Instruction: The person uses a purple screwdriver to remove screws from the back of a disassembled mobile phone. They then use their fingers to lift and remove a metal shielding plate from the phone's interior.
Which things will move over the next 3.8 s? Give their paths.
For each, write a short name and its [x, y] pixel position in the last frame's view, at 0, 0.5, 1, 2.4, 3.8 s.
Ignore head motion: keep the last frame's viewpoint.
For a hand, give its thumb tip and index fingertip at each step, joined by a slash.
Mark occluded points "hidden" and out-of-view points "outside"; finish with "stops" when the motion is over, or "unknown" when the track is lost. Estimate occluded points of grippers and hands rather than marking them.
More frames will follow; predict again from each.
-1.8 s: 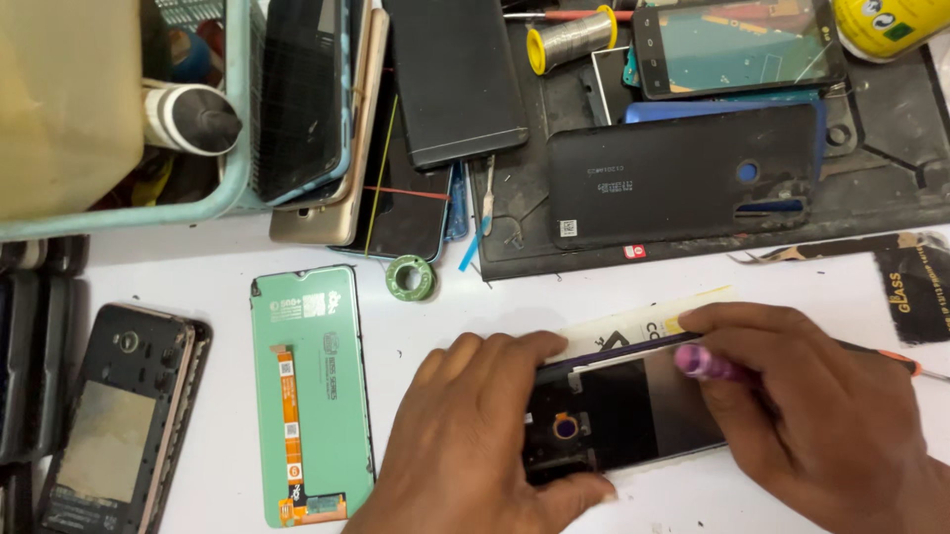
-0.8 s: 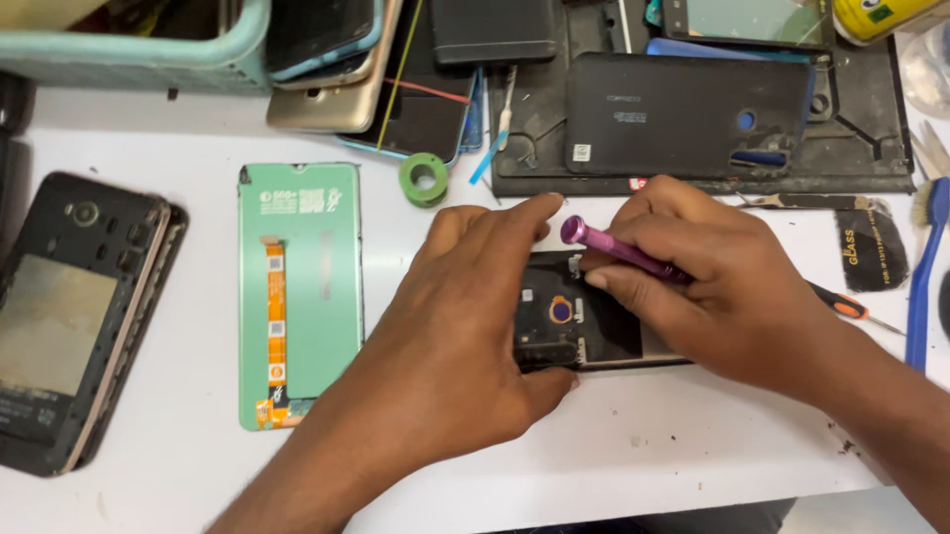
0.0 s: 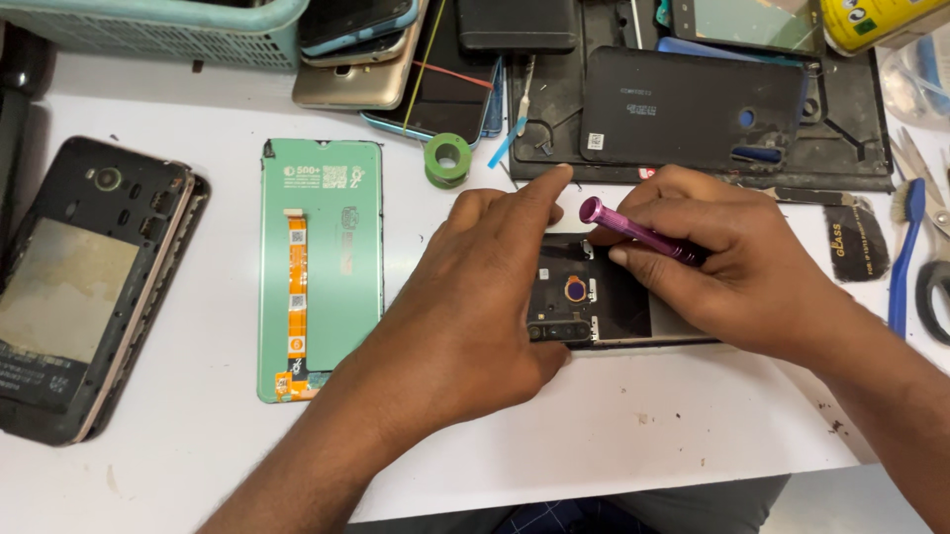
purple screwdriver: [647, 237] [605, 220] [682, 170] [689, 224] [630, 196]
left hand: [557, 358]/[552, 171] [557, 359]/[540, 166] [561, 352]/[546, 149] [555, 334]/[542, 160] [606, 237]/[606, 215]
right hand: [623, 263]/[604, 241] [594, 257]/[611, 240] [675, 215]/[652, 216] [642, 241]/[630, 238] [620, 223]/[666, 176]

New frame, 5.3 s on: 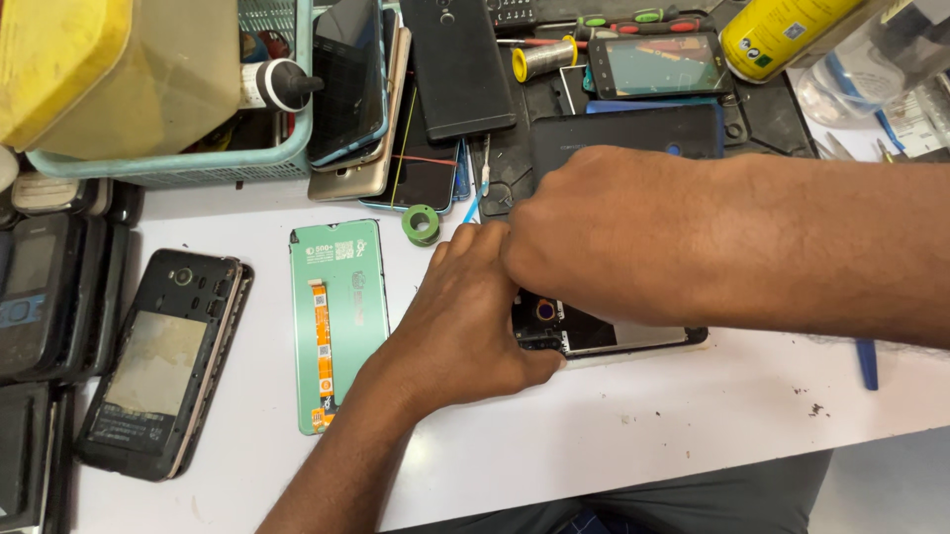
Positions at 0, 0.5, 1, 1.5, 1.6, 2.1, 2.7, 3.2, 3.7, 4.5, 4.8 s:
purple screwdriver: hidden hidden outside [811, 158] [802, 158] [811, 149] [821, 131] [673, 303] [606, 323] [615, 337] [597, 349]
opened black phone with silver plate: [600, 322] [598, 312] [585, 313] [568, 320] [570, 317] [577, 315] [593, 310] [596, 307] [604, 298] stops
left hand: [545, 362]/[532, 288] [548, 357]/[540, 270] [548, 361]/[534, 263] [534, 365]/[514, 273] [534, 367]/[515, 276] [541, 369]/[523, 275] [525, 352]/[531, 259] [521, 367]/[540, 263] [510, 349]/[547, 259] [512, 362]/[544, 256] [519, 370]/[544, 257]
right hand: [593, 275]/[598, 268] [624, 268]/[600, 253] outside/[947, 153] [801, 186]/[807, 167] [800, 185]/[800, 164] [810, 176]/[804, 153] [815, 154]/[829, 152] [662, 331]/[655, 311] [603, 351]/[593, 327] [616, 359]/[595, 335] [606, 364]/[589, 338]

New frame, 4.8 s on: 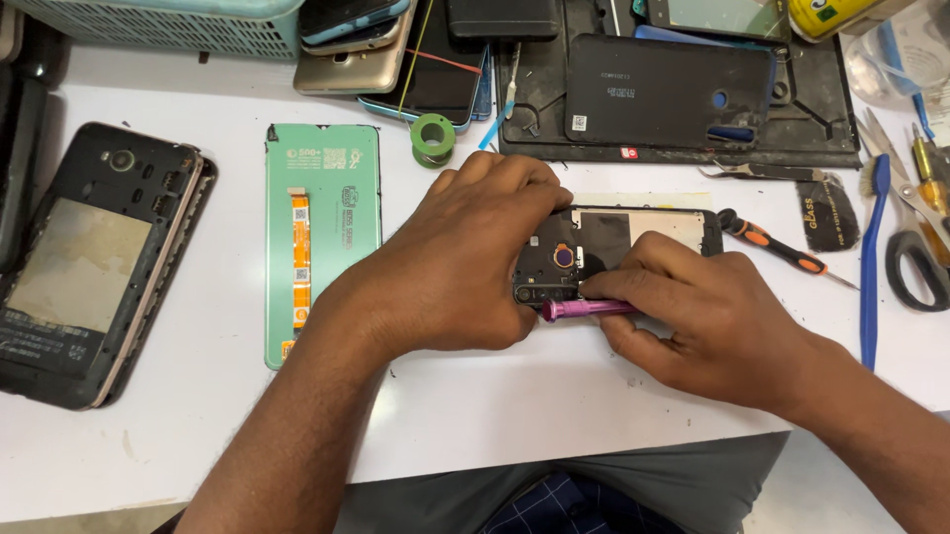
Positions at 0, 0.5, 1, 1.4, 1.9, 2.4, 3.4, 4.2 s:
purple screwdriver: [601, 307] [591, 344] [799, 218] [700, 285] [697, 279] [660, 270] hidden hidden
opened black phone with silver plate: [615, 255] [615, 259] [615, 258] [614, 257] [614, 257] [615, 247] [605, 256] [576, 245]
left hand: [515, 322]/[558, 202] [507, 320]/[556, 204] [522, 324]/[558, 201] [534, 324]/[557, 205] [534, 326]/[557, 208] [582, 305]/[582, 255] [538, 331]/[569, 199] [542, 316]/[567, 199]
right hand: [608, 325]/[595, 295] [618, 341]/[597, 309] [746, 263]/[692, 253] [635, 309]/[629, 285] [631, 306]/[626, 280] [573, 284]/[643, 301] [665, 325]/[653, 268] [737, 340]/[707, 318]

